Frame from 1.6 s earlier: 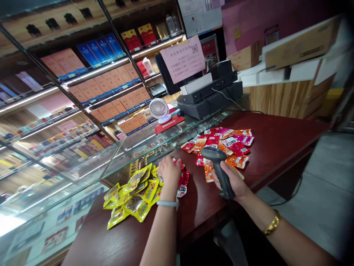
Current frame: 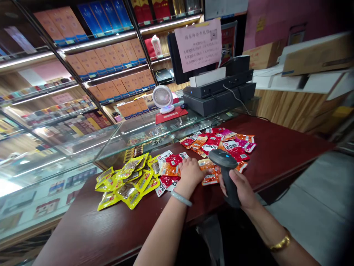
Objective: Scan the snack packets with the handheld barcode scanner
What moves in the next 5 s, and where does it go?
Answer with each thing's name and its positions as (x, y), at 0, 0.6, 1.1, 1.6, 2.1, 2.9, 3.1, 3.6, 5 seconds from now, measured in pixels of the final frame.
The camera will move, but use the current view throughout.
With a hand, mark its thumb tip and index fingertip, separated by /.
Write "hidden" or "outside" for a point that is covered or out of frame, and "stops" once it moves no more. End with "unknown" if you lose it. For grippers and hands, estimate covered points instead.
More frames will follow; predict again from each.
handheld barcode scanner: (226, 168) (221, 165) (223, 164) (220, 167) (242, 168) (240, 185) (230, 183) (217, 157) (199, 139)
orange snack packet: (206, 167) (200, 161) (197, 162) (193, 157) (165, 161) (168, 163) (168, 163) hidden hidden
orange snack packet: (212, 178) (212, 178) (212, 178) (212, 178) (212, 178) (201, 166) (195, 168) (171, 166) (170, 166)
left hand: (210, 169)/(198, 166) (205, 166)/(193, 166) (206, 170)/(194, 162) (205, 166)/(192, 155) (173, 155)/(161, 145) (195, 166)/(189, 165) (189, 168)/(184, 168) (163, 164)/(157, 163) unknown
right hand: (230, 171)/(221, 174) (223, 164)/(216, 168) (227, 163)/(219, 168) (224, 166)/(216, 172) (248, 168)/(238, 174) (245, 185)/(237, 191) (234, 184)/(227, 189) (217, 159)/(217, 165) (198, 142)/(198, 144)

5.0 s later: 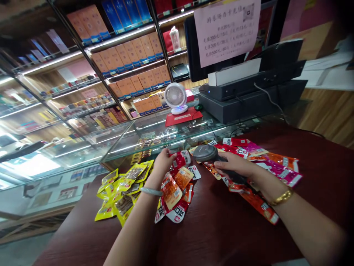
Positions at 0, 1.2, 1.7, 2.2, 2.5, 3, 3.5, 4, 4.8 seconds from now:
handheld barcode scanner: (215, 158) (218, 156) (230, 149) (233, 148) (228, 154) (220, 192) (255, 216) (269, 205) (254, 220)
orange snack packet: hidden hidden (218, 159) (216, 151) (193, 157) (183, 171) (175, 167) (175, 167) hidden
red snack packet: hidden hidden hidden hidden hidden hidden (225, 174) (221, 182) (161, 183)
right hand: (213, 164)/(213, 165) (216, 160)/(215, 162) (231, 151)/(226, 154) (232, 148)/(228, 152) (226, 160)/(225, 163) (214, 206)/(218, 201) (250, 223)/(252, 225) (263, 212)/(262, 217) (252, 229)/(251, 229)

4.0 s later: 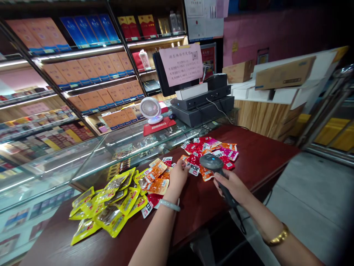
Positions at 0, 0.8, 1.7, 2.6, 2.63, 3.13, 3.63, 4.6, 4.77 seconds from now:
handheld barcode scanner: (217, 170) (212, 182) (206, 182) (193, 180) (193, 180) (206, 183) (231, 181) (217, 185) (219, 184)
red snack packet: (192, 167) (146, 180) (144, 181) (144, 181) (144, 181) hidden hidden hidden hidden
orange snack packet: hidden (186, 163) (174, 166) (170, 183) (170, 183) (158, 184) (160, 183) hidden hidden
orange snack packet: hidden hidden hidden hidden hidden hidden (203, 170) (162, 171) (159, 168)
left hand: (189, 167)/(186, 167) (169, 163)/(164, 161) (171, 167)/(168, 164) (161, 198)/(168, 202) (162, 199)/(169, 203) (150, 192)/(156, 188) (202, 176)/(191, 173) (168, 175)/(158, 171) (167, 170)/(153, 164)
right hand: (214, 174)/(216, 179) (210, 186)/(212, 190) (204, 188)/(210, 194) (191, 184)/(188, 187) (191, 183)/(187, 185) (206, 184)/(201, 187) (231, 184)/(224, 185) (214, 189)/(215, 192) (217, 188)/(216, 190)

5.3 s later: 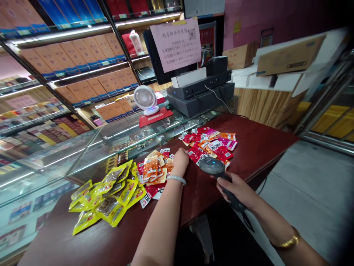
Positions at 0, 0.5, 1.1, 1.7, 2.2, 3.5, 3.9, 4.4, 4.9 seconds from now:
handheld barcode scanner: (220, 174) (205, 175) (223, 177) (229, 176) (216, 173) (217, 187) (229, 185) (245, 184) (236, 183)
red snack packet: (195, 154) (172, 162) (143, 172) stops
red snack packet: hidden hidden (198, 151) (192, 153) (183, 163) (169, 160) stops
orange snack packet: hidden hidden hidden (209, 157) hidden (193, 167) (184, 156) (183, 169) (183, 169)
orange snack packet: hidden hidden hidden hidden hidden hidden (205, 149) (204, 147) (196, 153)
right hand: (217, 179)/(216, 181) (202, 179)/(205, 182) (219, 182)/(218, 183) (227, 179)/(223, 181) (215, 177)/(211, 178) (214, 194)/(218, 197) (227, 190)/(228, 194) (243, 188)/(239, 190) (234, 187)/(230, 189)

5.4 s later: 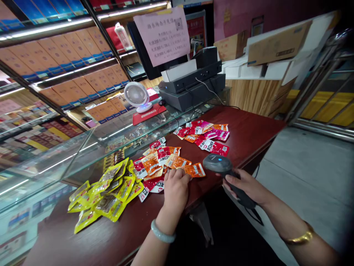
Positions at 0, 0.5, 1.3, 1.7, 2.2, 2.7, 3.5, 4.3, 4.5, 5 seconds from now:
handheld barcode scanner: (226, 173) (223, 181) (211, 180) (225, 173) (245, 172) (235, 167) (234, 168) (222, 158) (221, 155) (216, 151)
orange snack packet: (193, 171) (193, 174) (180, 165) (179, 150) (166, 161) (166, 161) (166, 161) hidden hidden hidden
red snack packet: (216, 148) (216, 148) (216, 148) (216, 148) (218, 148) (204, 153) hidden (180, 162) hidden hidden
red snack packet: hidden hidden hidden hidden hidden hidden (199, 143) (177, 153) hidden hidden
left hand: (189, 178)/(191, 179) (192, 176)/(188, 168) (179, 159)/(173, 161) (184, 146)/(177, 140) (217, 150)/(212, 143) (201, 157)/(197, 151) (204, 144)/(192, 145) (176, 146)/(167, 143) (191, 140)/(183, 140) (195, 146)/(186, 139)
right hand: (225, 176)/(220, 178) (221, 187)/(225, 192) (209, 190)/(211, 190) (223, 178)/(225, 181) (243, 177)/(244, 182) (231, 172)/(233, 178) (229, 172)/(232, 178) (218, 161)/(220, 166) (217, 158)/(219, 163) (213, 152)/(213, 157)

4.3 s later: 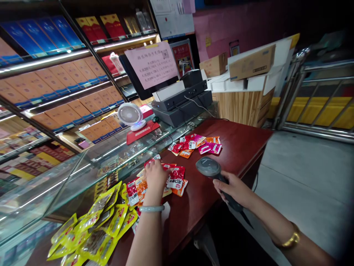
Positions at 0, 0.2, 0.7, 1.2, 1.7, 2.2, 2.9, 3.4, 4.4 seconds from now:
handheld barcode scanner: (216, 176) (214, 173) (210, 168) (212, 170) (211, 173) (204, 169) (190, 160) (194, 158) (202, 154)
orange snack packet: (186, 153) (186, 153) (190, 155) (194, 165) (158, 184) (157, 182) hidden hidden hidden
orange snack packet: hidden hidden hidden hidden (179, 151) (183, 162) (160, 174) hidden hidden
red snack packet: hidden hidden hidden hidden (171, 148) (171, 148) (171, 148) (177, 145) (182, 158)
left hand: (171, 166)/(161, 163) (186, 156)/(177, 157) (190, 162)/(181, 156) (185, 158)/(185, 159) (173, 159)/(174, 162) (176, 162)/(172, 155) (145, 166)/(140, 161) (175, 150)/(178, 144) (181, 162)/(178, 160)
right hand: (212, 180)/(215, 184) (211, 177)/(214, 181) (206, 170)/(208, 174) (210, 173)/(213, 178) (208, 178)/(207, 179) (200, 171)/(200, 174) (187, 164)/(190, 165) (191, 158)/(193, 162) (199, 156)/(202, 160)

